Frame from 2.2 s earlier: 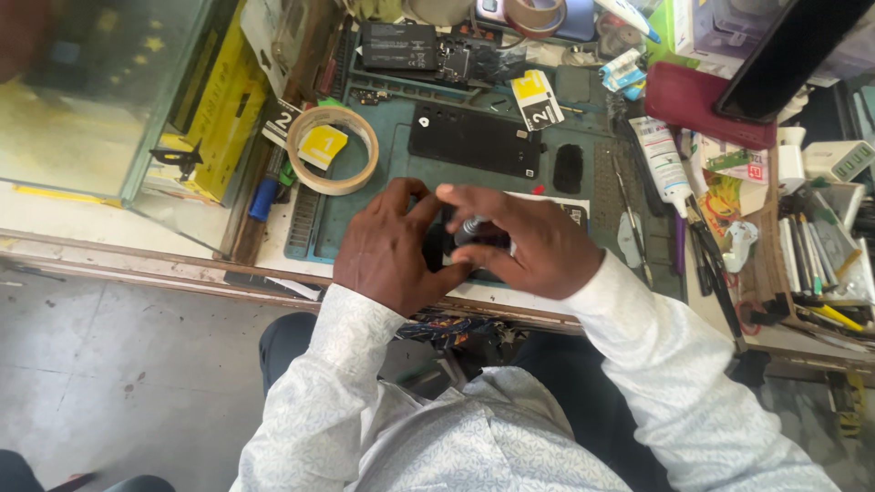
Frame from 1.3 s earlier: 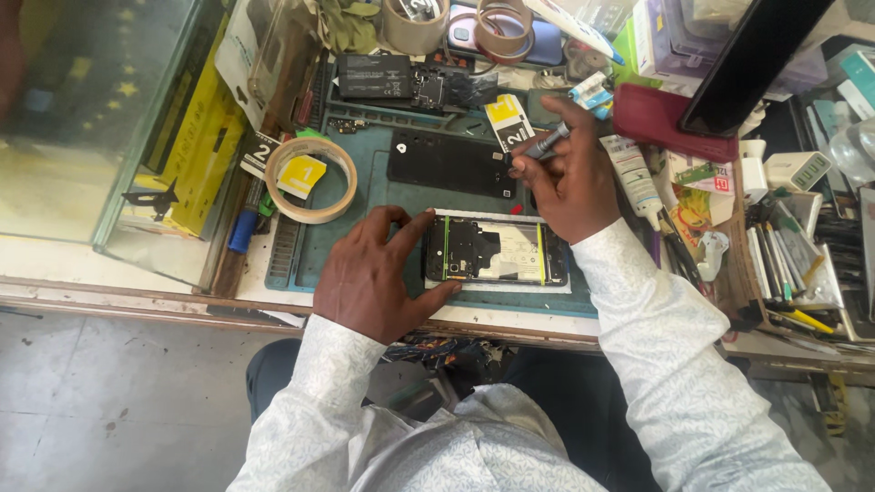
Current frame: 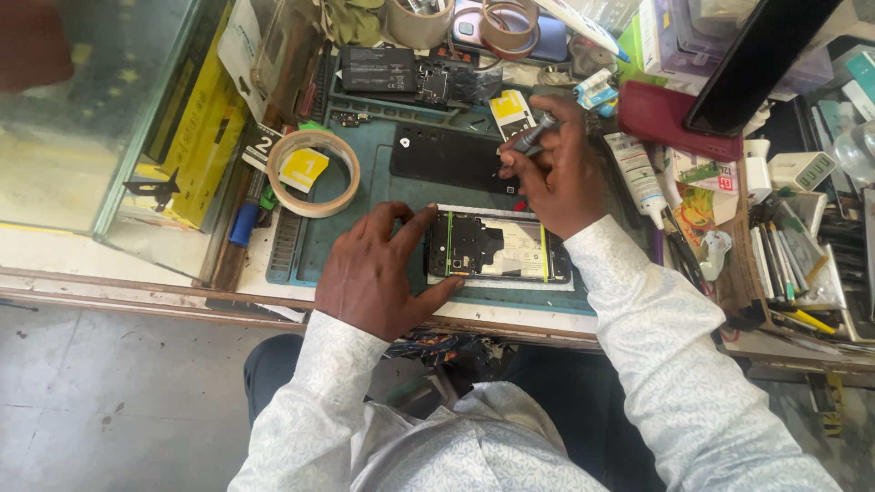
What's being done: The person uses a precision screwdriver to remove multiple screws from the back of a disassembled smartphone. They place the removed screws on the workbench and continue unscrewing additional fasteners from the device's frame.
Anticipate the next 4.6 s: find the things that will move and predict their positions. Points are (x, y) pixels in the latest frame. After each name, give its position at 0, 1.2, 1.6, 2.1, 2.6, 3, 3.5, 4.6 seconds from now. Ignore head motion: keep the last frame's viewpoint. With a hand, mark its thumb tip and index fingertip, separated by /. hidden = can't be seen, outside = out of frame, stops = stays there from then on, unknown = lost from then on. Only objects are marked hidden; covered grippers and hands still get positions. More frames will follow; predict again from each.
silver precision screwdriver: (526, 139) (536, 185) (522, 187) (510, 189) (509, 181) (472, 213) (462, 223) (462, 217)
left hand: (455, 283)/(426, 207) (465, 242)/(459, 231) (460, 239)/(455, 233) (443, 226)/(453, 235) (434, 214)/(449, 210) (457, 290)/(425, 223) (453, 291)/(425, 222) (459, 292)/(431, 218)
right hand: (510, 157)/(540, 103) (515, 202)/(559, 128) (502, 206)/(544, 129) (500, 209)/(537, 130) (496, 200)/(536, 127) (463, 232)/(470, 167) (459, 241)/(454, 181) (448, 245)/(447, 176)

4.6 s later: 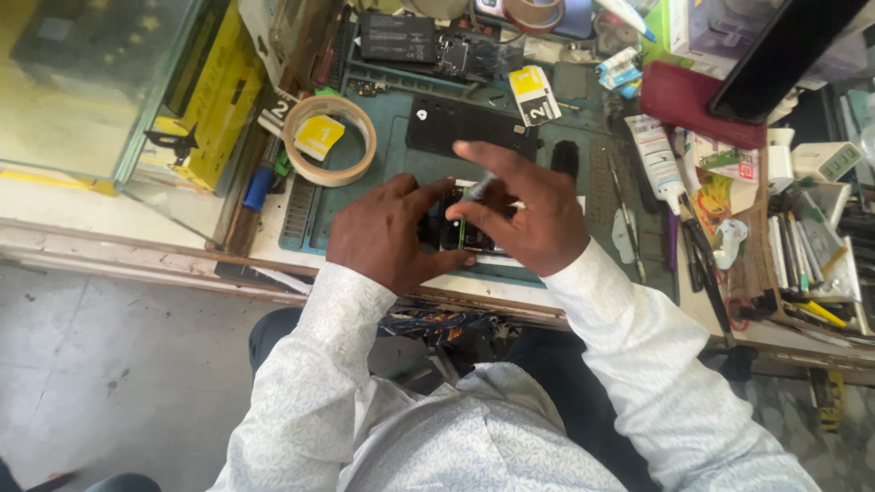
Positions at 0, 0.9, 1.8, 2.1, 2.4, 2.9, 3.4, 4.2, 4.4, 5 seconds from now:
silver precision screwdriver: (477, 191) (481, 189) (565, 108) (558, 109) (560, 109) (558, 113) (539, 169) (529, 157) (528, 157) (513, 157)
left hand: (469, 268)/(445, 192) (474, 263)/(456, 184) (466, 263)/(446, 180) (464, 263)/(447, 181) (464, 264)/(445, 180) (466, 268)/(445, 179) (480, 215)/(473, 195) (470, 206)/(467, 201) (468, 208)/(468, 197) (478, 274)/(449, 179)
right hand: (461, 219)/(465, 149) (468, 216)/(473, 144) (550, 120)/(576, 64) (543, 121)/(566, 65) (542, 119)/(567, 66) (539, 124)/(568, 68) (525, 183)/(563, 121) (513, 173)/(544, 101) (511, 170)/(541, 101) (496, 173)/(514, 110)

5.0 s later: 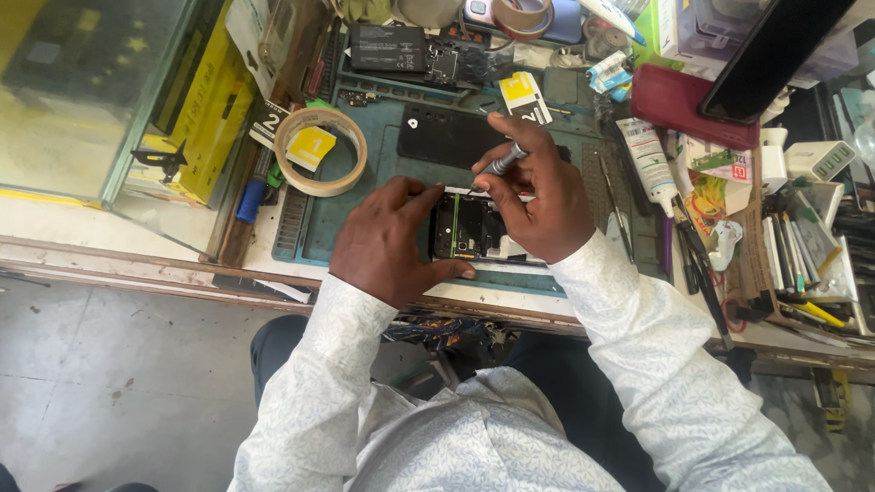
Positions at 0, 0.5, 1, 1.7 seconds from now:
silver precision screwdriver: (500, 164) (496, 166) (483, 158) (485, 162)
right hand: (485, 180)/(499, 118) (476, 184)/(490, 119) (469, 184)/(469, 111) (471, 187)/(470, 116)

